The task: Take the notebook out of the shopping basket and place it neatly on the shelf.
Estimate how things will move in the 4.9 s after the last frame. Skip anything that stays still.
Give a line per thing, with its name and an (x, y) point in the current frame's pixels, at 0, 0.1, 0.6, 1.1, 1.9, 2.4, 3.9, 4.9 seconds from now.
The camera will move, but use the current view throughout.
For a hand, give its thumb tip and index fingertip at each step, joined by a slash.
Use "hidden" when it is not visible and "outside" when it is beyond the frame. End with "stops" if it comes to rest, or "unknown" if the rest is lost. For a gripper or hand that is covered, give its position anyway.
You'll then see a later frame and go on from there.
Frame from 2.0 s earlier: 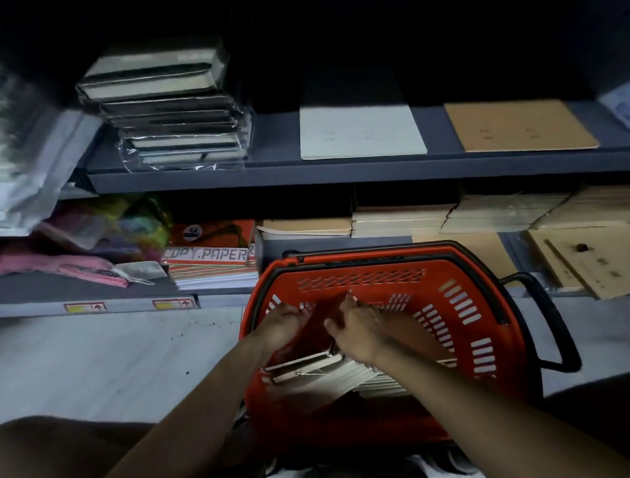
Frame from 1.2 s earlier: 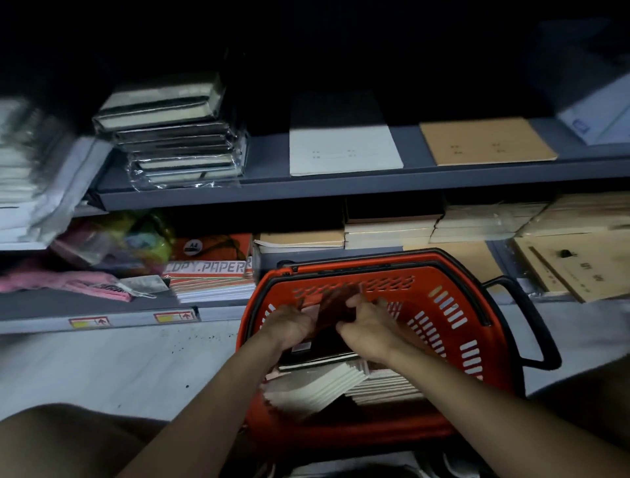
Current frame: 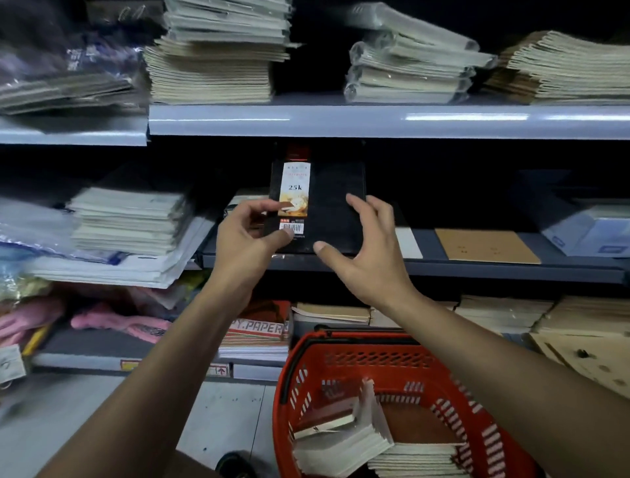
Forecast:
black notebook in plastic wrap: (318, 197) (307, 191) (269, 182) (267, 187) (276, 199) stops
brown notebook with white band: (325, 414) (325, 414) (325, 414) (325, 414) (325, 414) (325, 414) (345, 390) (367, 285)
left hand: (292, 235)/(280, 209) (289, 229)/(274, 197) (260, 204)/(251, 181) (258, 205)/(245, 186) (243, 243)/(238, 221) (304, 333)/(305, 320) (328, 388)/(330, 389) (354, 335)/(339, 290)
right hand: (318, 243)/(349, 197) (302, 239)/(338, 186) (269, 197)/(301, 179) (265, 203)/(296, 188) (322, 254)/(336, 230) (353, 330)/(356, 317) (356, 408)/(361, 405) (377, 331)/(400, 281)

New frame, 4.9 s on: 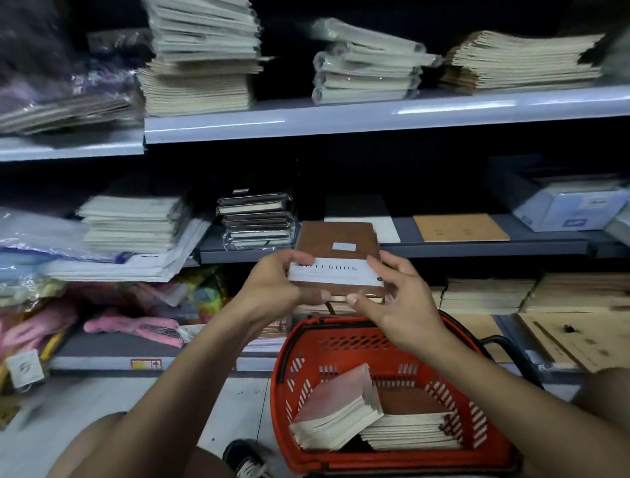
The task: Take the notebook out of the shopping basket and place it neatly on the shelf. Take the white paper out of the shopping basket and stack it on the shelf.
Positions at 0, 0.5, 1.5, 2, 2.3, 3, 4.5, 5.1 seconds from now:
brown notebook with white band: (338, 260) (286, 181) (261, 184) stops
white paper booklets: (333, 400) (333, 400) (333, 400) (333, 400) (333, 400) (333, 400) (354, 375) (373, 366)
left hand: (327, 301)/(314, 266) (279, 201)/(264, 174) (247, 185)/(235, 177) (237, 187)/(237, 181) (259, 203)/(259, 191) (316, 302)/(317, 294) (329, 381)/(335, 383) (334, 372)/(339, 368)
right hand: (349, 299)/(370, 257) (298, 203)/(314, 170) (271, 187)/(280, 188) (290, 193)/(296, 174) (309, 204)/(310, 191) (357, 287)/(354, 282) (389, 384)/(380, 378) (414, 378)/(405, 375)

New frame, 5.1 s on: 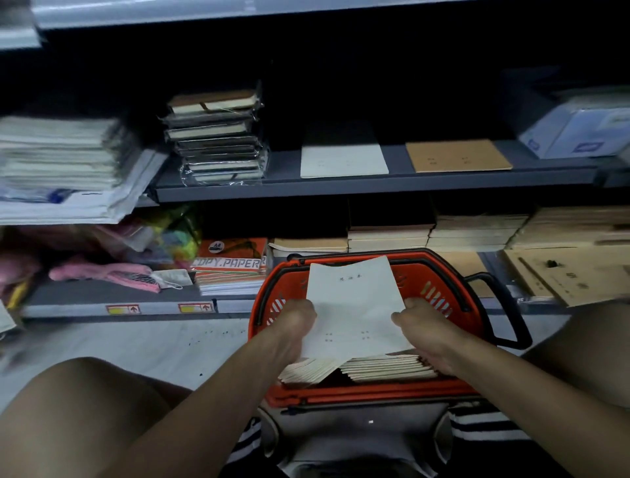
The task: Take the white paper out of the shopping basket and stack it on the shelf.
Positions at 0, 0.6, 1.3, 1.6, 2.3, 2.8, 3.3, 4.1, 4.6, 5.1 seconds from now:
white paper booklets: (352, 307) (364, 219) (343, 137) (340, 147) stops
white paper booklets: hidden (316, 340) (316, 340) (316, 340) (316, 340) (316, 340) (316, 340) (321, 336) (324, 333) (339, 314)
left hand: (312, 314)/(318, 310) (311, 245)/(320, 239) (305, 144)/(303, 129) (308, 148)/(312, 151) (325, 171)/(311, 153) (314, 178)/(301, 149) (303, 238)/(299, 217) (306, 336)/(295, 335) (298, 325)/(292, 325) (315, 324)/(308, 319)
right hand: (395, 318)/(386, 315) (414, 237)/(405, 230) (378, 141)/(375, 145) (371, 148)/(373, 149) (360, 172)/(373, 158) (373, 176)/(386, 151) (374, 238)/(382, 228) (333, 322)/(343, 339) (355, 325)/(353, 331) (375, 313)/(368, 319)

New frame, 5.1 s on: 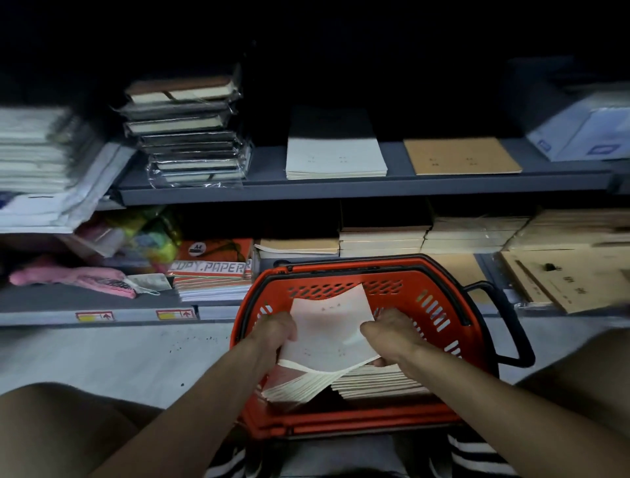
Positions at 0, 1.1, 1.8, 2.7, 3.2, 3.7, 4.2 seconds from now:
white paper booklets: (330, 329) (351, 167) (332, 141) stops
left hand: (303, 342)/(296, 336) (305, 195)/(291, 155) (302, 141)/(294, 133) (310, 175)/(294, 140) (304, 198)/(285, 159) (299, 280)/(290, 259) (304, 336)/(298, 343)
right hand: (369, 332)/(362, 337) (408, 192)/(401, 186) (368, 149)/(365, 153) (355, 175)/(383, 140) (371, 201)/(396, 167) (365, 287)/(373, 268) (347, 335)/(346, 342)

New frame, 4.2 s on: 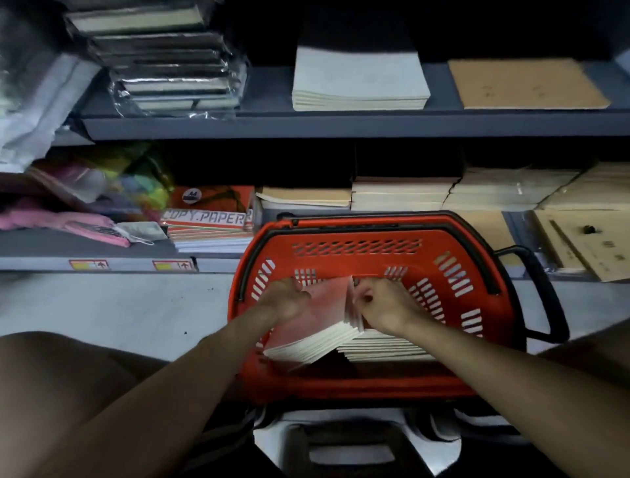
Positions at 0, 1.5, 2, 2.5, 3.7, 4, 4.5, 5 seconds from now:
white paper booklets: (313, 315) (356, 300) (383, 240) (388, 98) (360, 43) (361, 41) (361, 50) (361, 50)
right hand: (358, 299)/(357, 306) (412, 319)/(391, 315) (468, 292)/(464, 264) (468, 153)/(468, 121) (383, 94)/(412, 62) (390, 94)/(421, 52) (421, 127)/(439, 98) (386, 226)/(393, 206)

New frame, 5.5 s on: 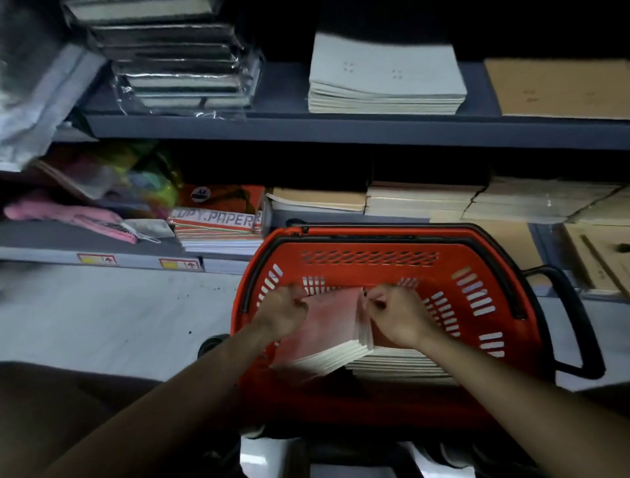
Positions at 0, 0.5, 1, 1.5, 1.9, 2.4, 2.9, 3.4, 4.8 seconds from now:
white paper booklets: (323, 327) (325, 324) (332, 318) (355, 309) (384, 279) (417, 152) outside (389, 32) (398, 20)
left hand: (301, 305)/(308, 302) (303, 326)/(292, 329) (289, 312)/(293, 307) (311, 323)/(314, 311) (312, 293)/(326, 261) (323, 192)/(327, 117) (330, 37)/outside (339, 23)/(318, 26) (342, 84)/(323, 27)
right hand: (360, 301)/(361, 305) (339, 319)/(354, 335) (379, 327)/(367, 323) (415, 338)/(395, 324) (462, 330)/(462, 298) (512, 211)/(518, 166) (485, 40)/(478, 9) (439, 43)/(447, 51) (430, 103)/(459, 62)

